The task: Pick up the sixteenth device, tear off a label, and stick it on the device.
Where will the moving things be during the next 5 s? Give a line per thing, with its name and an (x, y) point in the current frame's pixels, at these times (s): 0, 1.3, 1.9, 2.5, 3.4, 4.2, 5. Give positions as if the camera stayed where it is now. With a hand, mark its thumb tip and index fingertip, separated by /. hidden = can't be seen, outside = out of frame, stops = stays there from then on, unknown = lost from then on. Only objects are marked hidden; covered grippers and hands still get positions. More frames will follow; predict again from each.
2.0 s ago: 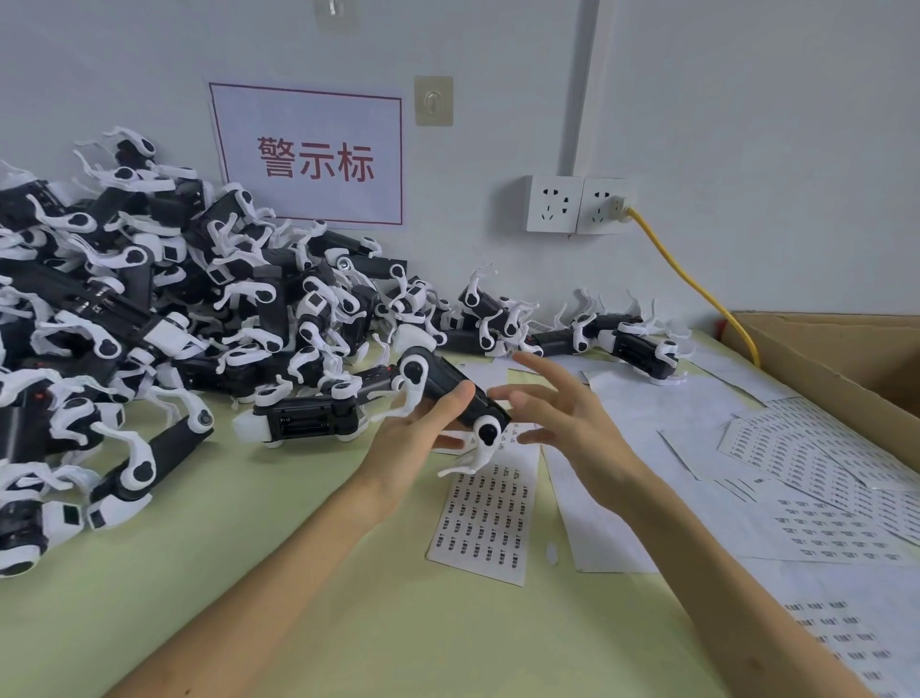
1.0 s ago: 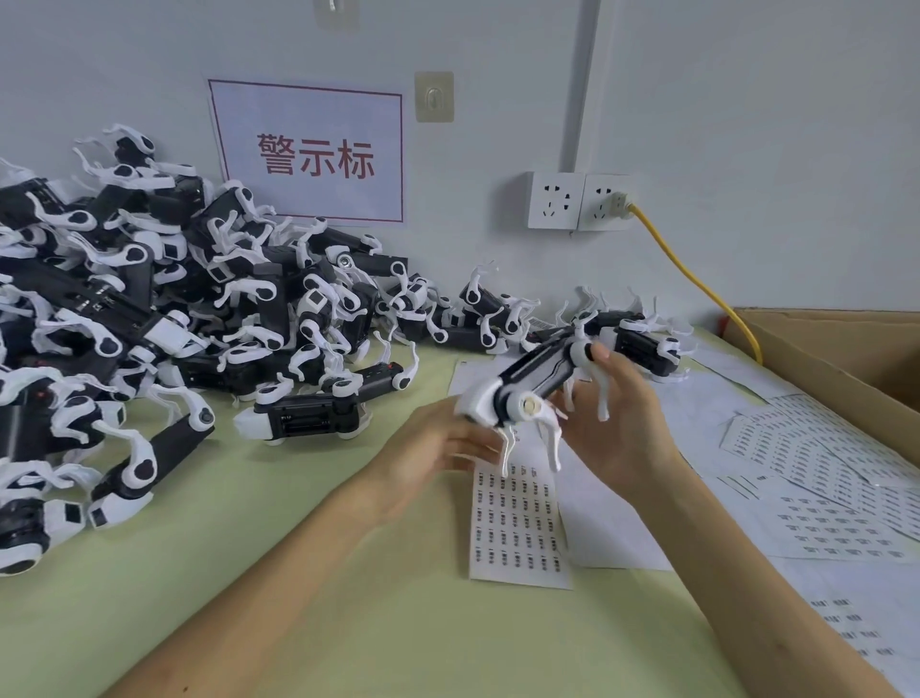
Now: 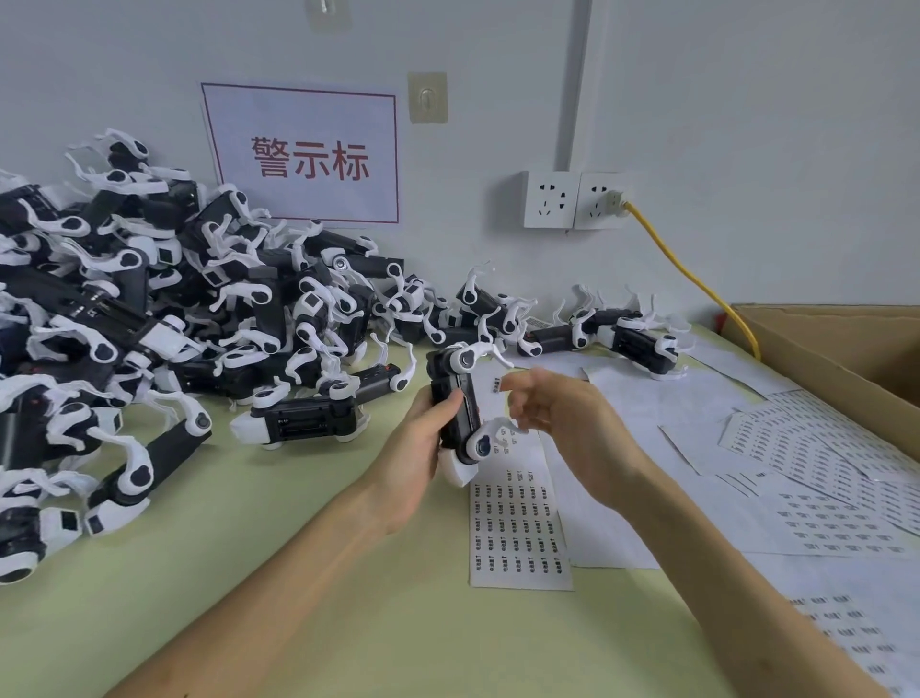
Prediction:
black and white robot dog device: (457, 407) (481, 422) (481, 422) (483, 416) (465, 422) (480, 419) (482, 423)
small white printed label: (499, 384) (493, 402) (493, 402) (491, 394) hidden (494, 398) (500, 402)
left hand: (459, 392)/(479, 381) (490, 430)/(478, 413) (492, 431)/(477, 412) (494, 415)/(500, 404) (474, 388)/(499, 408) (479, 388)/(507, 420) (484, 390)/(505, 432)
right hand: (529, 372)/(499, 393) (501, 398)/(504, 411) (503, 400)/(505, 413) (505, 379)/(520, 418) (548, 368)/(532, 405) (504, 388)/(510, 365) (519, 390)/(520, 364)

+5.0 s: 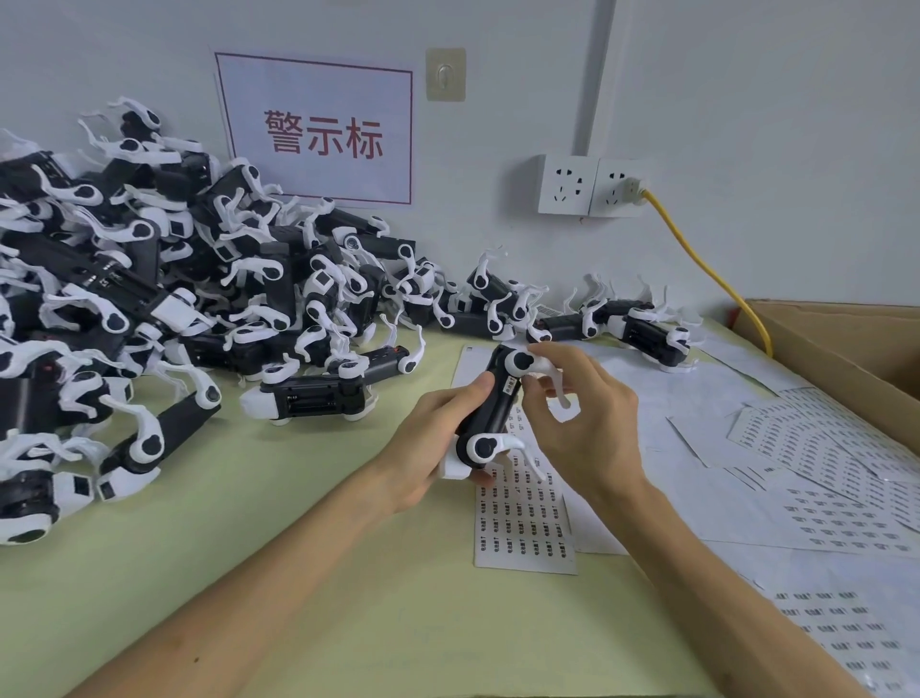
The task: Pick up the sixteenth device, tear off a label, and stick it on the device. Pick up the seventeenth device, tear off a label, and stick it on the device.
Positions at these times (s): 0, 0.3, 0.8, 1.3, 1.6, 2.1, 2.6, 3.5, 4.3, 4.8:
black and white robot dog device: (492, 406) (488, 408) (488, 410) (484, 415) (487, 409) (489, 395) (636, 335) hidden hidden hidden
black and white robot dog device: (312, 396) (312, 396) (312, 396) (312, 396) (312, 396) (312, 396) (312, 396) (312, 404) (459, 411) (506, 375)
left hand: (496, 373)/(514, 417) (495, 377)/(515, 419) (494, 382)/(513, 418) (490, 381)/(506, 419) (496, 376)/(514, 416) (435, 356)/(454, 382) (425, 374)/(420, 353) (376, 384)/(407, 368) (455, 384)/(464, 385) (493, 424)/(486, 355)
right hand: (530, 375)/(533, 348) (515, 379)/(525, 355) (532, 392)/(526, 364) (501, 398)/(513, 367) (518, 390)/(510, 353) (532, 400)/(518, 367) (651, 370)/(645, 367) (599, 362)/(582, 358) (455, 457)/(451, 406) (548, 363)/(526, 378)

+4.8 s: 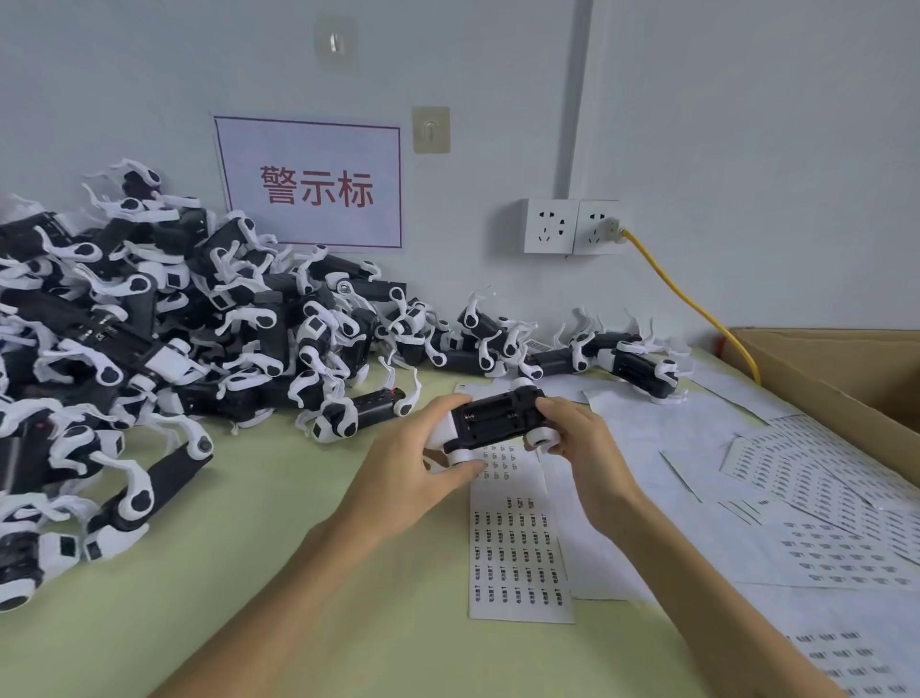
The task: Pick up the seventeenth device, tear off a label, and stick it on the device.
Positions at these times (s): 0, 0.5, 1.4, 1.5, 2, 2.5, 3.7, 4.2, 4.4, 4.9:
black and white robot dog device: (493, 422) (492, 424) (499, 426) (493, 420) (484, 426) (514, 394) (441, 447) (443, 442) (445, 441) (453, 447)
left hand: (485, 466)/(476, 397) (487, 459)/(469, 401) (493, 461)/(475, 398) (487, 453)/(467, 395) (464, 409)/(452, 410) (484, 442)/(490, 445) (470, 424)/(458, 448) (467, 421)/(473, 452) (468, 421)/(474, 454) (485, 444)/(479, 463)
right hand: (537, 403)/(517, 418) (511, 424)/(506, 397) (504, 426)/(490, 398) (515, 419)/(499, 394) (507, 418)/(499, 413) (545, 383)/(517, 393) (489, 484)/(486, 435) (484, 453)/(477, 447) (483, 449)/(480, 446) (497, 453)/(494, 449)

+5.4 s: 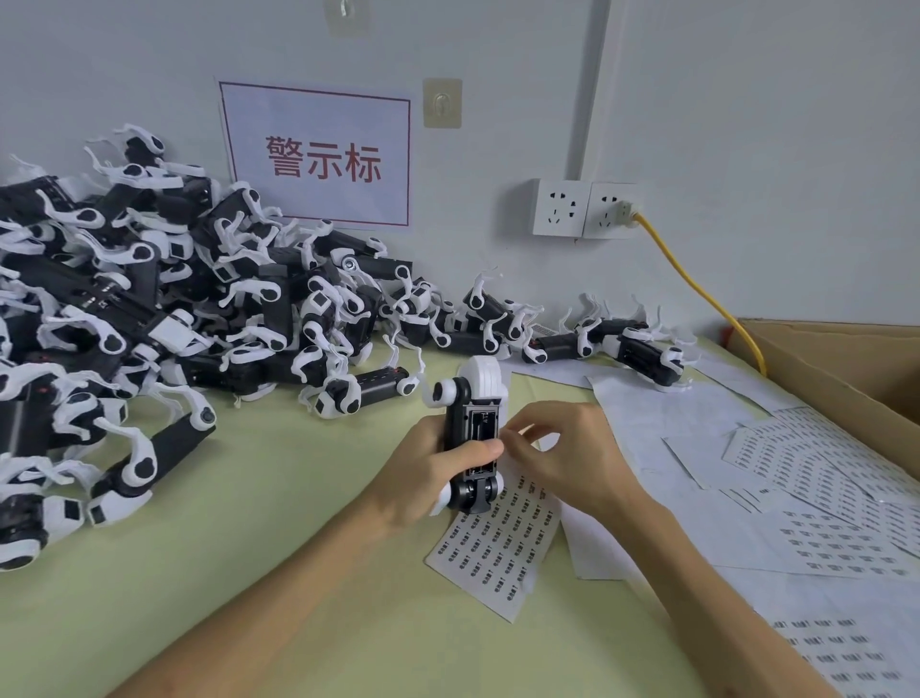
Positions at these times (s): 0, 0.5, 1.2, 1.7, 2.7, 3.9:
black and white robot dog device: (474, 435) (474, 436) (445, 413) (430, 403) (448, 410) (453, 385)
white sheet of printed labels: (505, 531) (500, 531) (496, 491) stops
left hand: (500, 445)/(482, 458) (499, 449)/(483, 457) (471, 395)/(482, 425) (451, 385)/(455, 401) (467, 399)/(476, 428) (468, 392)/(498, 393)
right hand: (506, 434)/(503, 441) (509, 430)/(503, 440) (506, 414)/(503, 422) (496, 421)/(492, 411) (511, 423)/(508, 419) (472, 435)/(506, 354)

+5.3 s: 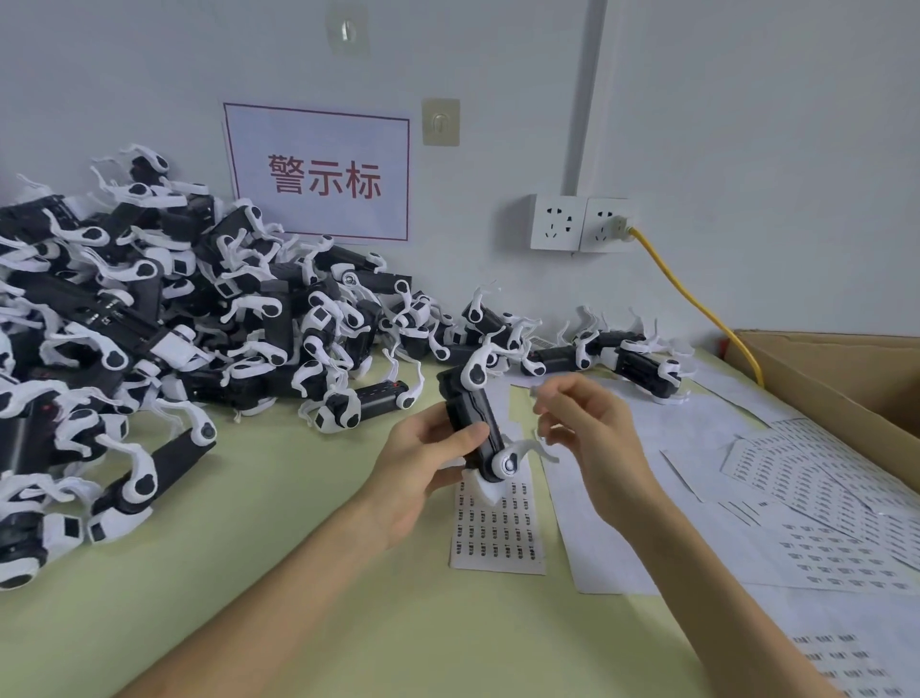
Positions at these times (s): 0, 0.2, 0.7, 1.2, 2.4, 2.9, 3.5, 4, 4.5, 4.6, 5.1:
black and white robot dog device: (476, 425) (480, 430) (482, 434) (484, 434) (480, 434) (480, 435) (462, 439) (461, 446) stops
small white printed label: (535, 391) (502, 419) (502, 417) (501, 418) (499, 421) (499, 424) hidden hidden hidden hidden hidden
left hand: (488, 430)/(493, 415) (494, 439)/(495, 420) (499, 448)/(492, 420) (507, 449)/(492, 419) (501, 452)/(483, 422) (501, 452)/(488, 423) (465, 407)/(500, 416) (462, 410)/(498, 434) (465, 414)/(498, 435) (463, 410)/(489, 431) (468, 417)/(482, 409)
right hand: (536, 397)/(535, 402) (507, 417)/(506, 426) (504, 415)/(505, 427) (505, 413)/(498, 426) (500, 420)/(504, 430) (500, 422)/(510, 435) (495, 430)/(481, 400) (498, 435)/(480, 411) (513, 431)/(486, 412) stops

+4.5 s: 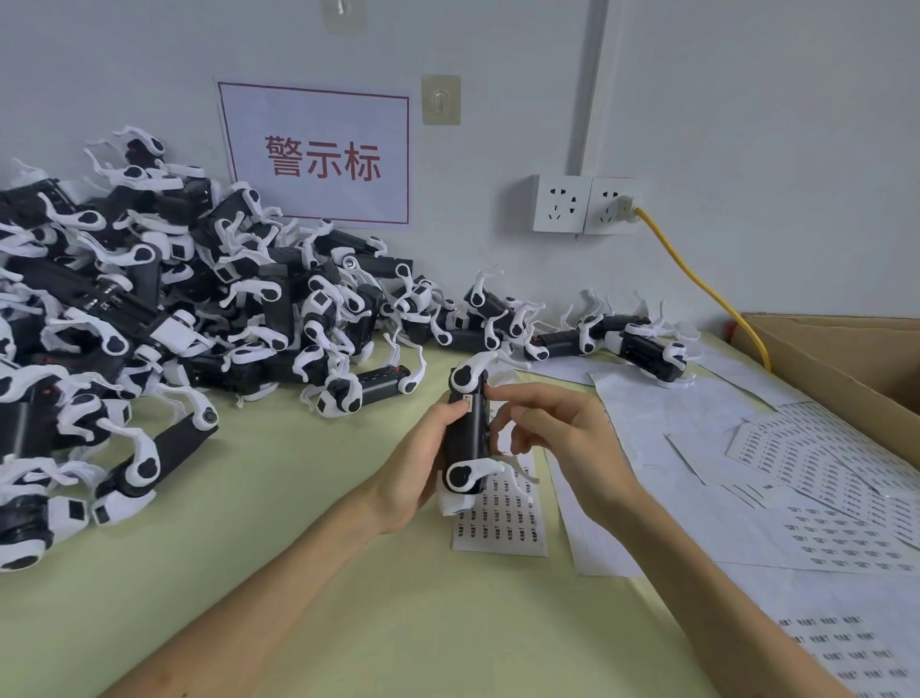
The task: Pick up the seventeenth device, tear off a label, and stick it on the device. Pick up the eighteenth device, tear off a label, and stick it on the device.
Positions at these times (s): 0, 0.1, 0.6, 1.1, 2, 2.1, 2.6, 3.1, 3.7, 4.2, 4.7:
black and white robot dog device: (467, 432) (464, 431) (465, 431) (471, 447) outside outside hidden hidden hidden hidden hidden
black and white robot dog device: (369, 386) (369, 386) (369, 386) (369, 386) (369, 386) (369, 386) (364, 397) (416, 500) (442, 457) (464, 448) (486, 417)
left hand: (467, 397)/(500, 418) (464, 393)/(491, 415) (470, 400)/(484, 393) (482, 420)/(496, 448) (436, 394)/(443, 394) (433, 414)/(424, 389) (360, 409)/(349, 375) (421, 406)/(441, 416) (405, 407)/(418, 401) (420, 409)/(425, 409) (417, 371)/(446, 366)
right hand: (515, 414)/(488, 395) (513, 416)/(485, 394) (519, 416)/(487, 397) (539, 404)/(523, 358) (775, 367)/(757, 354) (701, 377)/(690, 368) (589, 384)/(572, 374) (500, 427)/(489, 425) (480, 448)/(494, 352) (475, 464)/(481, 393) (485, 447)/(522, 415)

